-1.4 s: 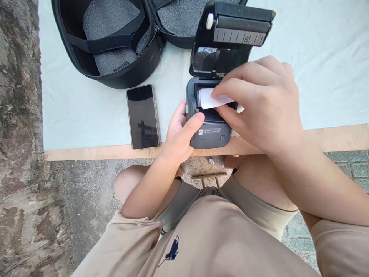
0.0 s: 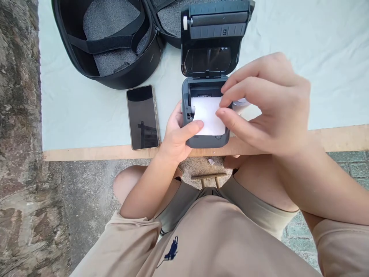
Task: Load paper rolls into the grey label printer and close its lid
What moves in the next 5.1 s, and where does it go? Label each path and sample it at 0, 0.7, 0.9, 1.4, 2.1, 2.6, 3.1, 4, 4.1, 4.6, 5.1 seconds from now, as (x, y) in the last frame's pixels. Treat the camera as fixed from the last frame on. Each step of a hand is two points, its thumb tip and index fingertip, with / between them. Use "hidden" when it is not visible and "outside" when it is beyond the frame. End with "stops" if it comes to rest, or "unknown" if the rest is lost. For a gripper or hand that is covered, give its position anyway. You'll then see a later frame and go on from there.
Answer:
grey label printer: (206, 106) (211, 109) (206, 110) (207, 115) (207, 114) (209, 114) (210, 107) (208, 107) stops
paper roll with wide black core: (207, 112) (212, 118) (208, 129) (206, 142) (208, 138) (206, 139) (210, 113) (328, 56) (338, 40) (293, 73) (280, 81)
left hand: (203, 119)/(200, 101) (209, 129)/(198, 97) (205, 124)/(196, 97) (192, 112)/(204, 100) (171, 96)/(200, 93) (174, 98)/(200, 97) (185, 100)/(205, 101) (186, 102)/(205, 101) (184, 102)/(205, 100) (181, 98)/(206, 96) (178, 99)/(202, 99)
right hand: (218, 110)/(222, 112) (244, 81)/(238, 38) (220, 113)/(215, 103) (216, 119)/(208, 94) (217, 115)/(204, 96) (213, 130)/(211, 88) (250, 85)/(253, 61) (345, 22)/outside (344, 21)/(286, 20) (263, 92)/(282, 67) (270, 97)/(282, 53)

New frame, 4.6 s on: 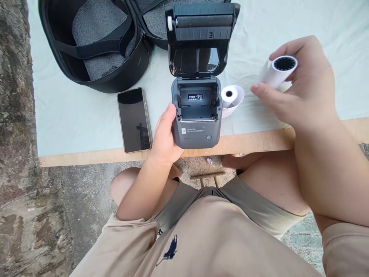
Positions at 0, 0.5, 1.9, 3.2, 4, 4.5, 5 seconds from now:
grey label printer: (197, 105) (196, 105) (197, 108) (195, 108) (193, 108) (195, 109) (191, 113)
paper roll with wide black core: (279, 72) (263, 82) stops
paper roll with narrow core: (229, 99) (229, 99) (220, 89) (194, 114) (195, 117) (199, 124) (193, 139)
left hand: (169, 100)/(193, 97) (166, 101)/(189, 100) (169, 104)/(190, 101) (187, 115)/(188, 103) (191, 121)/(188, 102) (196, 135)/(185, 99) (172, 113)/(191, 111)
right hand: (251, 91)/(268, 66) (256, 96)/(263, 53) (227, 109)/(220, 61) (198, 124)/(199, 116) (207, 115)/(211, 85) (209, 109)/(203, 89) unknown

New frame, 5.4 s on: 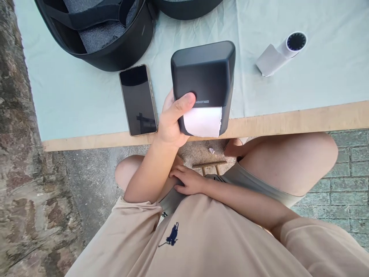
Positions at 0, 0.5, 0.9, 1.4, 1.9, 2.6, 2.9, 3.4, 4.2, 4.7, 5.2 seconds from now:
grey label printer: (203, 89) (197, 84) (197, 84) (203, 85) (209, 90) (205, 89) (208, 90) (207, 87) (210, 86) (207, 85) (209, 83)
paper roll with narrow core: (202, 122) (197, 120) (200, 121) (203, 117) (208, 122) (206, 118) (209, 118) (207, 115) (212, 94) (270, 58) (352, 6)
left hand: (178, 84)/(198, 77) (179, 83)/(197, 76) (175, 82)/(190, 70) (170, 77)/(195, 67) (173, 85)/(190, 85) (174, 79)/(194, 81) (169, 76)/(195, 77) (170, 79)/(192, 79) (187, 82)/(204, 78) (174, 77)/(204, 78) (172, 73)/(205, 76)
right hand: (170, 186)/(167, 176) (174, 188)/(172, 178) (175, 192)/(171, 182) (174, 188)/(171, 178) (173, 186)/(171, 176) (177, 189)/(176, 181) (192, 212)/(192, 209) (207, 83)/(200, 43) (217, 90)/(215, 82) unknown

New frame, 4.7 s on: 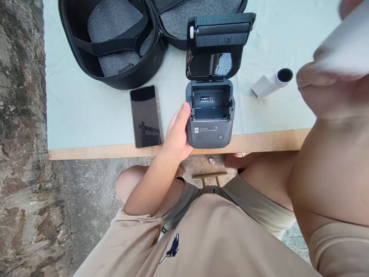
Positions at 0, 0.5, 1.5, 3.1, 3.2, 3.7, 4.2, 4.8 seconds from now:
grey label printer: (210, 106) (212, 105) (212, 104) (213, 107) (213, 107) (208, 104) (215, 108) (210, 115)
paper roll with wide black core: (276, 81) (276, 81) (291, 75) (216, 100) (216, 102) (209, 110) (215, 117) (210, 138)
paper roll with narrow core: (265, 85) (330, 48) hidden (308, 66) stops
left hand: (181, 100)/(208, 100) (180, 97)/(209, 99) (181, 94)/(210, 98) (207, 108)/(208, 99) (203, 106)/(208, 100) (204, 115)/(201, 100) (212, 129)/(206, 101) (195, 113)/(200, 98)

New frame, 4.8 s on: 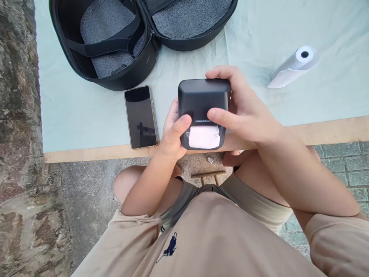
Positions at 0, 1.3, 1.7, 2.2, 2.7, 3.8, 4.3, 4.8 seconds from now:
grey label printer: (203, 114) (207, 108) (204, 106) (209, 109) (204, 105) stops
paper roll with wide black core: (204, 137) (206, 112) (205, 108) (211, 111) (277, 63) (237, 85) stops
paper roll with narrow core: (296, 64) (296, 64) (296, 64) (296, 64) (296, 64) (296, 64) (312, 39) (236, 78)
left hand: (188, 112)/(194, 97) (173, 99)/(197, 103) (182, 101)/(201, 102) (194, 107)/(203, 104) (174, 99)/(197, 98) (178, 101)/(198, 98) (177, 99)/(197, 101) (179, 99)/(200, 102)
right hand: (207, 114)/(206, 81) (229, 85)/(238, 62) (222, 88)/(223, 89) (217, 114)/(212, 105) (255, 64)/(261, 61) (282, 71)/(295, 42) (295, 52)/outside (222, 100)/(242, 31)

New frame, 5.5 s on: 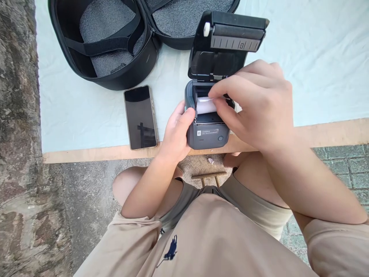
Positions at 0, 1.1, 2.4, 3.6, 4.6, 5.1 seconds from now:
grey label printer: (209, 107) (204, 108) (205, 114) (207, 110) (208, 109) (210, 107)
paper roll with narrow core: (208, 105) (206, 117) (209, 137) (207, 115) (242, 87) (306, 69)
left hand: (193, 103)/(202, 104) (204, 129)/(195, 103) (184, 100)/(200, 98) (179, 101)/(198, 101) (189, 103)/(201, 102) (186, 102)/(200, 103)

